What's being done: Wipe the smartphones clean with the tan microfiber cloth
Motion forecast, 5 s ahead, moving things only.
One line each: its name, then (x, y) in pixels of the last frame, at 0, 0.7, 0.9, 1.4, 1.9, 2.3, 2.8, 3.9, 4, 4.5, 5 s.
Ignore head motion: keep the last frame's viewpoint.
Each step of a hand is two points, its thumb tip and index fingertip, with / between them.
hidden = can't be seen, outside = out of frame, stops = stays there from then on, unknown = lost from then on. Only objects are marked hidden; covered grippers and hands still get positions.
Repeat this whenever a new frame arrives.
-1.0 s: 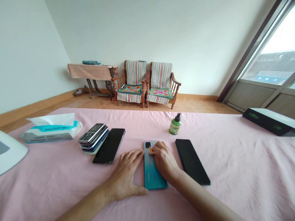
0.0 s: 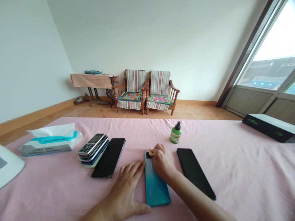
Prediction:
tan microfiber cloth: (151, 152) (149, 151) (150, 155) (150, 154) (148, 152) (144, 159) (145, 193) (156, 158) (154, 152) (161, 195) (152, 154)
right hand: (156, 155)/(151, 159) (154, 153)/(150, 159) (154, 155)/(150, 160) (154, 156)/(150, 161) (152, 154)/(148, 159) (145, 158)/(145, 166) (145, 193)/(144, 201) (159, 158)/(155, 164) (157, 152)/(154, 158) (164, 194)/(160, 206) (155, 154)/(151, 159)

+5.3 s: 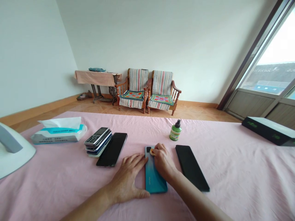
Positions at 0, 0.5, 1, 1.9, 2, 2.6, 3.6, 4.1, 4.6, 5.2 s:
tan microfiber cloth: (153, 152) (150, 147) (146, 149) (149, 184) (151, 171) (152, 149) (152, 153) (151, 151) (158, 158) (156, 154)
right hand: (156, 153)/(151, 157) (154, 149)/(149, 153) (150, 150)/(145, 155) (152, 180)/(147, 188) (154, 170)/(150, 177) (156, 152)/(151, 156) (156, 155)/(151, 157) (156, 155)/(150, 157) (165, 163)/(156, 165) (162, 157)/(155, 160)

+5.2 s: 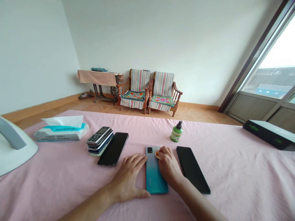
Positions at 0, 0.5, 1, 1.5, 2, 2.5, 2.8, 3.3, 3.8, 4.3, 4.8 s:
tan microfiber cloth: (157, 155) (156, 194) (152, 199) (154, 186) (151, 170) (149, 167) (148, 163) (148, 149) (162, 174) (173, 164) (171, 166)
smartphone with blue gradient back: (156, 170) (155, 169) (155, 169) (155, 169) (155, 169) (155, 170) (155, 170) (156, 171) (155, 169) (155, 167) (151, 162)
left hand: (151, 201)/(149, 159) (147, 198)/(149, 159) (149, 198)/(149, 159) (149, 197)/(149, 159) (150, 200)/(148, 158) (149, 199)/(147, 158) (149, 201)/(147, 158) (149, 199)/(147, 158) (148, 200)/(149, 160) (152, 200)/(151, 164) (142, 186)/(152, 158)
right hand: (163, 158)/(156, 160) (158, 193)/(150, 195) (155, 196)/(148, 198) (158, 185)/(150, 191) (158, 174)/(149, 176) (152, 167)/(144, 170) (152, 163)/(145, 167) (152, 151)/(147, 155) (166, 181)/(166, 188) (169, 156)/(167, 158) (168, 158)/(164, 158)

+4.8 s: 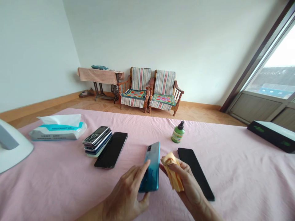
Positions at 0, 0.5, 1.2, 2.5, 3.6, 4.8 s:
tan microfiber cloth: (172, 171) (167, 176) (175, 176) (206, 164) (183, 171) (164, 186)
smartphone with blue gradient back: (151, 166) (143, 156) (149, 163) (198, 173) stops
left hand: (141, 191)/(151, 161) (137, 164)/(136, 157) (146, 169)/(145, 169) (197, 201)/(197, 176) (159, 191)/(163, 177) (115, 163)/(109, 147)
right hand: (169, 162)/(165, 161) (162, 167)/(159, 175) (169, 169)/(170, 179) (202, 157)/(198, 160) (179, 166)/(178, 174) (158, 183)/(159, 194)

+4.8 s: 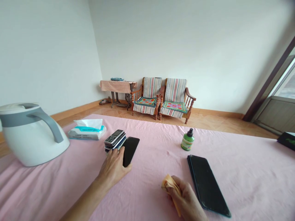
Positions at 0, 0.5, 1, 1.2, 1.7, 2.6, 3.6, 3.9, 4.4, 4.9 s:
tan microfiber cloth: (171, 187) (170, 186) (170, 186) (171, 184) (170, 184) (166, 158) (161, 170) (159, 159) (158, 159) (159, 166)
black smartphone: (129, 151) (134, 157) (143, 168) (153, 173) (160, 176) (168, 180) stops
left hand: (128, 162)/(124, 148) (131, 171)/(128, 146) (142, 168)/(144, 158) (151, 179)/(152, 163) (156, 202)/(161, 172) (163, 211)/(165, 184) (161, 214)/(164, 188) (162, 216)/(164, 189) (160, 216)/(163, 190) (160, 218)/(162, 196)
right hand: (165, 182)/(167, 194) (166, 182)/(167, 194) (165, 181)/(168, 194) (166, 180)/(168, 192) (166, 181)/(166, 191) (171, 162)/(165, 164) (164, 172)/(159, 178) (163, 161)/(159, 167) (164, 162)/(159, 168) (165, 170)/(159, 174)

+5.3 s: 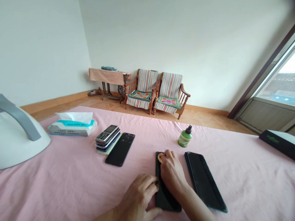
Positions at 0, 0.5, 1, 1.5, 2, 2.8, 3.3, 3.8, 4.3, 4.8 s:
tan microfiber cloth: (160, 158) (163, 155) (156, 157) (162, 156) (160, 159) (162, 154) (162, 153) (163, 160) (161, 164) (158, 158)
black smartphone: (167, 181) (167, 180) (167, 181) (167, 180) (159, 177) (159, 174) stops
left hand: (159, 216)/(162, 191) (160, 214)/(163, 191) (159, 218)/(163, 192) (159, 218)/(162, 192) (152, 207)/(155, 188) (152, 202)/(155, 183) (152, 203)/(156, 178) (153, 202)/(156, 179) (154, 204)/(156, 179) (154, 204)/(155, 183)
right hand: (166, 162)/(160, 163) (166, 157)/(161, 158) (162, 158)/(156, 160) (168, 159)/(161, 160) (167, 166)/(159, 165) (167, 159)/(160, 160) (166, 155)/(160, 157) (167, 163)/(161, 165) (168, 169)/(160, 170) (163, 161)/(157, 163)

